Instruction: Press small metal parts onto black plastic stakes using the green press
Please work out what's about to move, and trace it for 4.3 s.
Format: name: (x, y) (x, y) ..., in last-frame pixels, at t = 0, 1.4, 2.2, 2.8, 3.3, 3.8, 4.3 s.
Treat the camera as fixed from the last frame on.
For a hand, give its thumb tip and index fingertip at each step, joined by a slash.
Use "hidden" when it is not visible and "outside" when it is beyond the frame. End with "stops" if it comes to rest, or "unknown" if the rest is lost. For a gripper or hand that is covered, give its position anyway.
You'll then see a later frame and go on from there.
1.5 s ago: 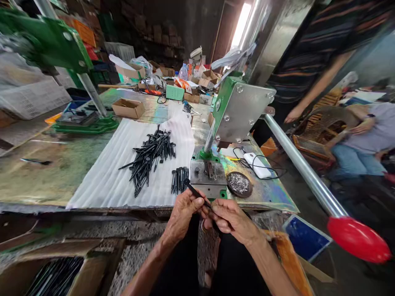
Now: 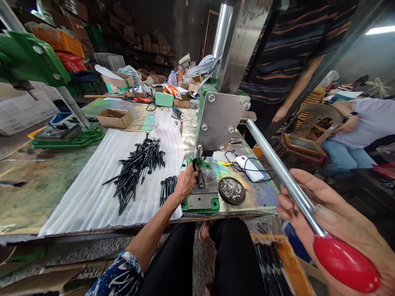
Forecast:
press lever with red knob: hidden (250, 176) (258, 181) (260, 178) (261, 182) stops

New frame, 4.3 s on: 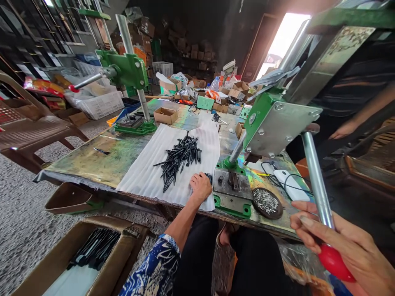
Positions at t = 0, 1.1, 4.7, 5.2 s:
right hand: (300, 215)/(294, 205) (303, 210)/(295, 205) (311, 219)/(300, 204) (310, 219)/(302, 205)

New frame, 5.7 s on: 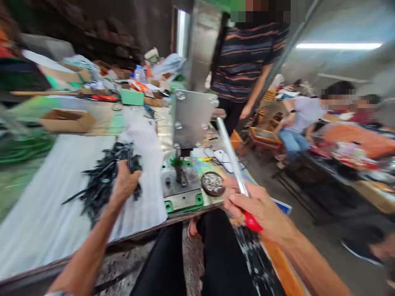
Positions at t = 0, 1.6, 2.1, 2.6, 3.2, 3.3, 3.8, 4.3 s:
press lever with red knob: (237, 171) (233, 148) stops
bunch of black plastic stakes: (133, 169) (134, 189) (137, 189) (130, 192) (136, 192) (136, 192) (136, 190) (132, 195)
left hand: (137, 171)/(133, 166) (139, 189)/(128, 179) (142, 191)/(131, 179) (140, 191)/(127, 179) (143, 191)/(131, 181) (143, 192)/(135, 182) (144, 190)/(139, 188) (142, 194)/(140, 190)

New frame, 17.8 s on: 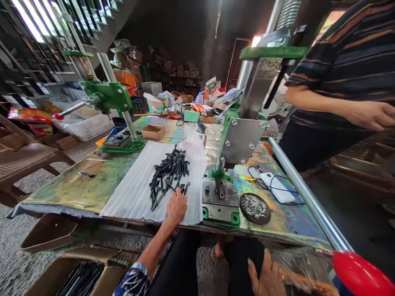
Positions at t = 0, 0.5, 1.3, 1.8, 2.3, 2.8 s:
black plastic stake: hidden hidden (181, 187) (193, 199) (212, 203) (215, 207)
small metal pin: hidden hidden hidden hidden (258, 209) (231, 214)
left hand: (183, 196)/(179, 190) (182, 193)/(182, 187) (184, 196)/(185, 191) (199, 201)/(195, 195) (218, 202)/(214, 205) (222, 204)/(217, 207)

